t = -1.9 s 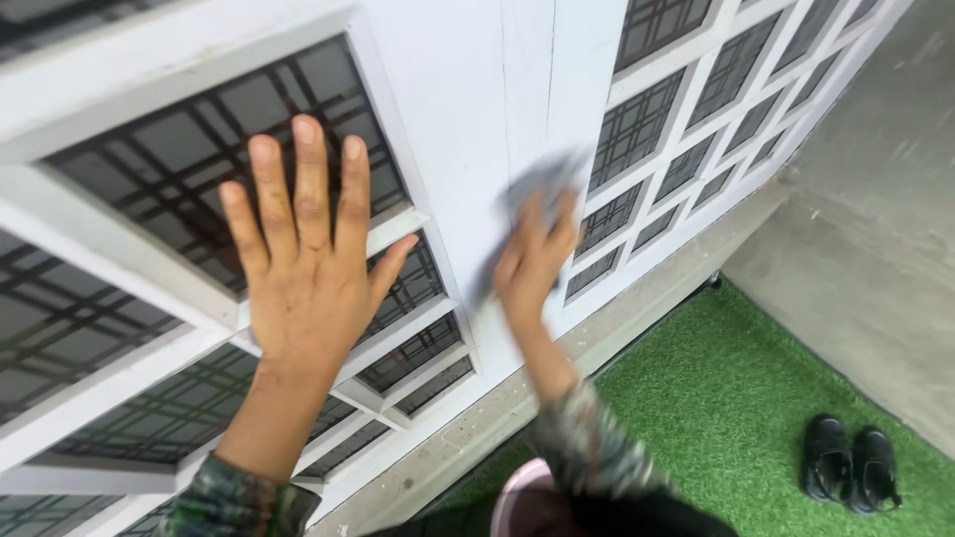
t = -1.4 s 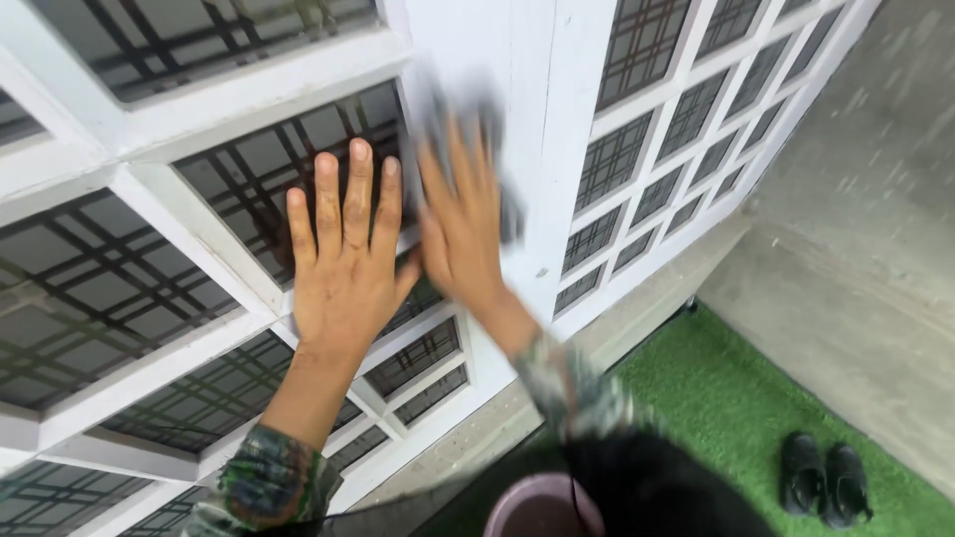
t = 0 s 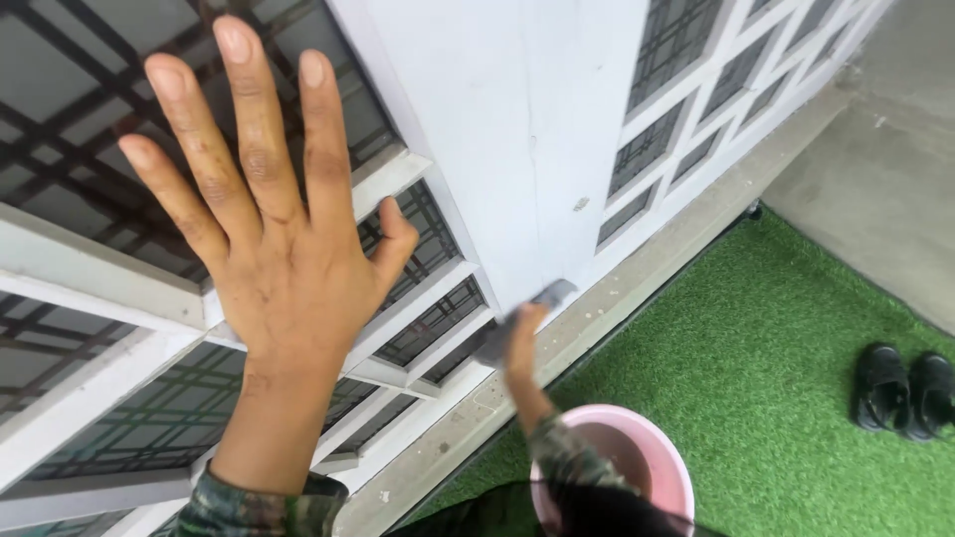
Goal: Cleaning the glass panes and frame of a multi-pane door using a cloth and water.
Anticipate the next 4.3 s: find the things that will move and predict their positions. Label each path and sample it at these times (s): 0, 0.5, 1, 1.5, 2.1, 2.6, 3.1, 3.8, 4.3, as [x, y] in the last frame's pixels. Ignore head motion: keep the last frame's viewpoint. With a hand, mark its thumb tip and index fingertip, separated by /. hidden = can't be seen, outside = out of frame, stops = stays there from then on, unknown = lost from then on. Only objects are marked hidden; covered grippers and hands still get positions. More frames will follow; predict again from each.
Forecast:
gray cleaning cloth: [525, 316] [587, 215] [499, 312] [478, 379] outside hidden hidden hidden hidden
left hand: [354, 204]/[304, 64] [372, 197]/[296, 74] [440, 128]/outside [496, 434]/[456, 371] outside outside unknown
right hand: [535, 299]/[533, 302] [569, 228]/[594, 211] [520, 302]/[528, 295] [556, 394]/[518, 348] outside unknown

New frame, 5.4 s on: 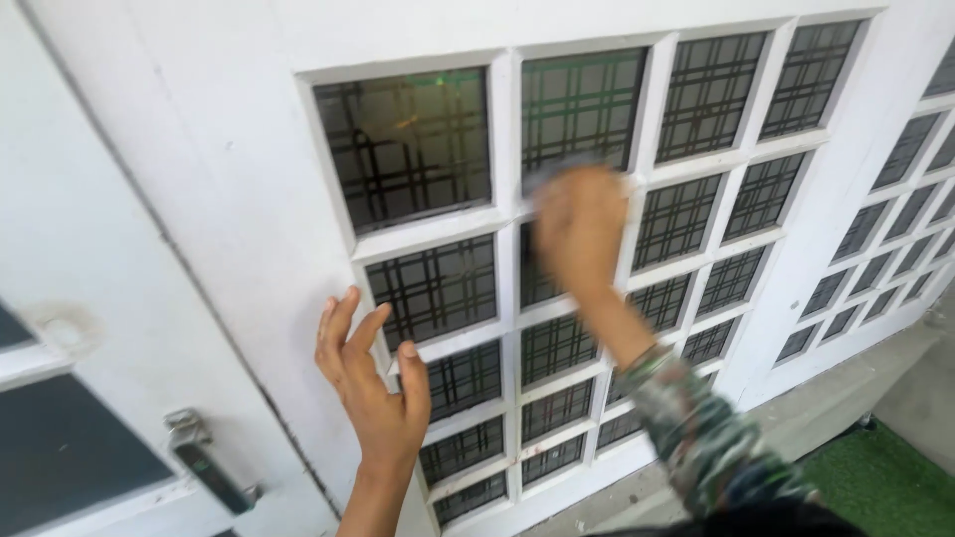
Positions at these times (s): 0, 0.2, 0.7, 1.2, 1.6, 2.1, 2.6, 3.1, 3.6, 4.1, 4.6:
gray cleaning cloth: [564, 182] [560, 186] [558, 111] [629, 168] [436, 241] [359, 363] [158, 44] outside outside outside outside
left hand: [405, 344]/[385, 311] [441, 307]/[427, 273] [425, 294]/[392, 245] [425, 289]/[384, 239] [404, 343]/[366, 286] [338, 447]/[303, 402] [263, 99]/[190, 11] outside outside outside outside
right hand: [562, 187]/[568, 181] [556, 204]/[562, 188] [564, 97]/[578, 81] [619, 188]/[618, 171] [436, 255]/[439, 232] [355, 353]/[357, 333] [481, 372]/[474, 339] [542, 344]/[530, 329] [560, 313]/[547, 302] [538, 308]/[524, 299] [554, 324]/[542, 311]

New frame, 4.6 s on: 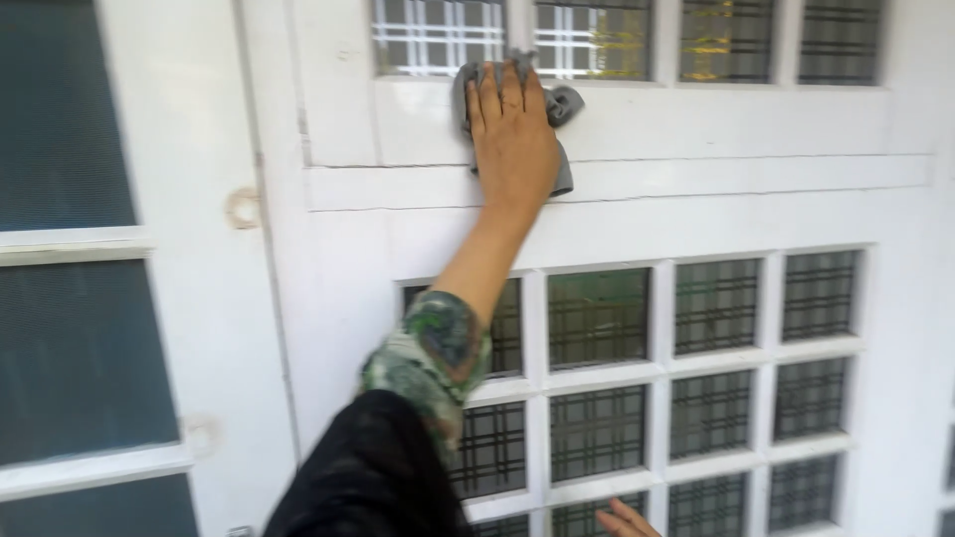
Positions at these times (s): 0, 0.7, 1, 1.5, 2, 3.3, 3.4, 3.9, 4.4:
gray cleaning cloth: [519, 119] [597, 84] [599, 151] [693, 186] [718, 166] [730, 125] [801, 114] [799, 115] [655, 195]
left hand: [528, 120]/[526, 70] [599, 88]/[614, 30] [599, 159]/[632, 117] [693, 203]/[719, 171] [670, 245]/[648, 211] [607, 227]/[600, 195] [607, 226]/[601, 196] [611, 231]/[601, 206] [631, 230]/[617, 196]
right hand: [620, 518]/[609, 502] [672, 520]/[659, 504] [645, 510]/[633, 496] [695, 512]/[682, 493] [724, 183]/[737, 168] [733, 152]/[745, 115] [786, 140]/[796, 110] [788, 144]/[802, 107] [631, 245]/[654, 200]

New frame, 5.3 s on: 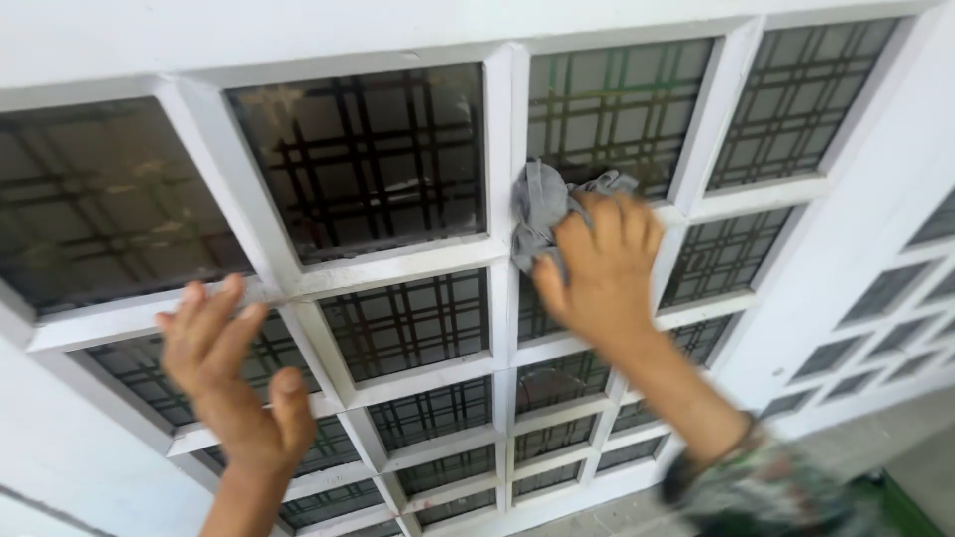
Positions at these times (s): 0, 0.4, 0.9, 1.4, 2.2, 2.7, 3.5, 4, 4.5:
gray cleaning cloth: [555, 209] [542, 205] outside outside outside outside outside outside outside
left hand: [294, 364]/[256, 308] [274, 432]/[260, 373] outside/[290, 477] outside outside outside outside outside outside
right hand: [554, 250]/[572, 214] [537, 262]/[544, 238] [386, 500]/[409, 477] outside outside outside outside outside outside

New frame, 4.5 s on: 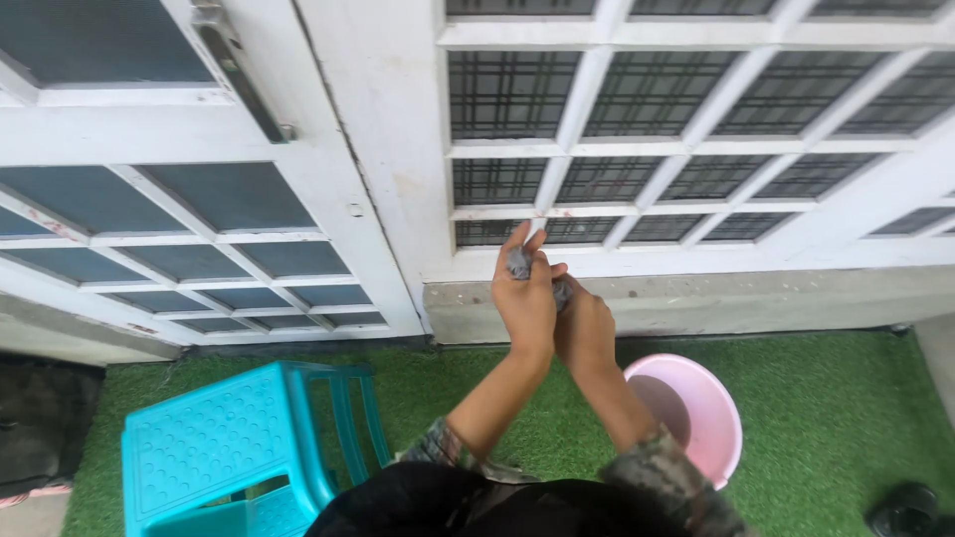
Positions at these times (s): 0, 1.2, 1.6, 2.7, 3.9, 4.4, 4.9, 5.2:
gray cleaning cloth: [540, 277] [448, 312] [382, 264] [371, 149] hidden outside outside outside
left hand: [532, 252]/[519, 231] [429, 296]/[405, 297] [365, 265]/[349, 273] [361, 167]/[353, 165] unknown
right hand: [547, 304]/[560, 285] [451, 319]/[466, 296] [392, 264]/[412, 261] [382, 128]/[402, 121] unknown

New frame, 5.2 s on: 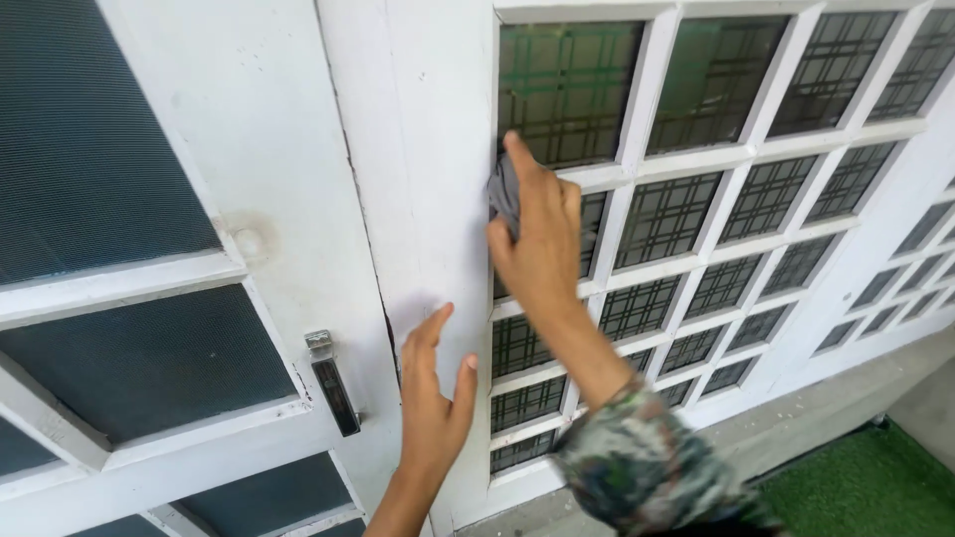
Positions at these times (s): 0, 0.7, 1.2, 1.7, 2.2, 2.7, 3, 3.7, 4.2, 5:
gray cleaning cloth: [507, 194] [518, 286] [525, 308] [609, 320] [504, 351] [517, 321] [540, 431] [615, 430] [600, 296] [616, 293]
left hand: [469, 359]/[445, 312] [461, 368]/[448, 328] [438, 410]/[425, 373] [415, 424]/[404, 392] [438, 424]/[430, 390] [452, 426]/[440, 392] [508, 418]/[492, 410] [605, 408]/[582, 394] [614, 287]/[598, 260] [625, 285]/[607, 265]
right hand: [514, 223]/[507, 153] [519, 327]/[501, 277] [525, 350]/[508, 303] [612, 341]/[614, 298] [509, 369]/[495, 337] [507, 317]/[503, 283] [541, 410]/[531, 381] [646, 388]/[643, 387] [693, 353]/[683, 341] [705, 363]/[691, 360]

